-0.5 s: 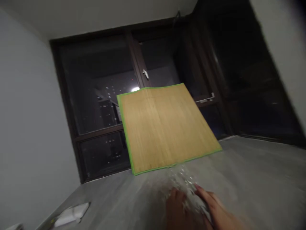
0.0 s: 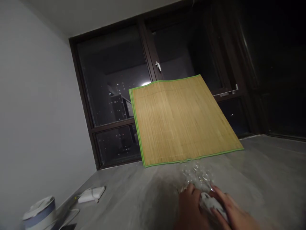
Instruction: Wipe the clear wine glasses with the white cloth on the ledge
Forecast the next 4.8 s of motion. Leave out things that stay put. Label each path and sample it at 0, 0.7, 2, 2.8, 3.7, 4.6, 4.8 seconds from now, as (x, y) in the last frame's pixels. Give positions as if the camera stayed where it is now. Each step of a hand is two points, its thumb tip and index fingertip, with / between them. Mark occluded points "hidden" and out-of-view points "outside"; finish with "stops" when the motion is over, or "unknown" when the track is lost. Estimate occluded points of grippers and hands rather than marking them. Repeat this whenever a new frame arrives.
white cloth: (212, 205) (232, 205) (233, 212) (222, 215) (250, 204) (252, 207) (249, 208)
clear wine glass: (197, 192) (205, 199) (204, 198) (204, 200) hidden (200, 196) (200, 196)
left hand: (205, 211)/(206, 202) (197, 204)/(201, 196) (195, 200)/(200, 197) (200, 203)/(203, 202) unknown
right hand: (216, 208)/(209, 187) (228, 199)/(230, 186) (227, 206)/(224, 188) (217, 218)/(212, 193) (245, 198)/(249, 185) (248, 201)/(252, 189) (246, 203)/(248, 190)

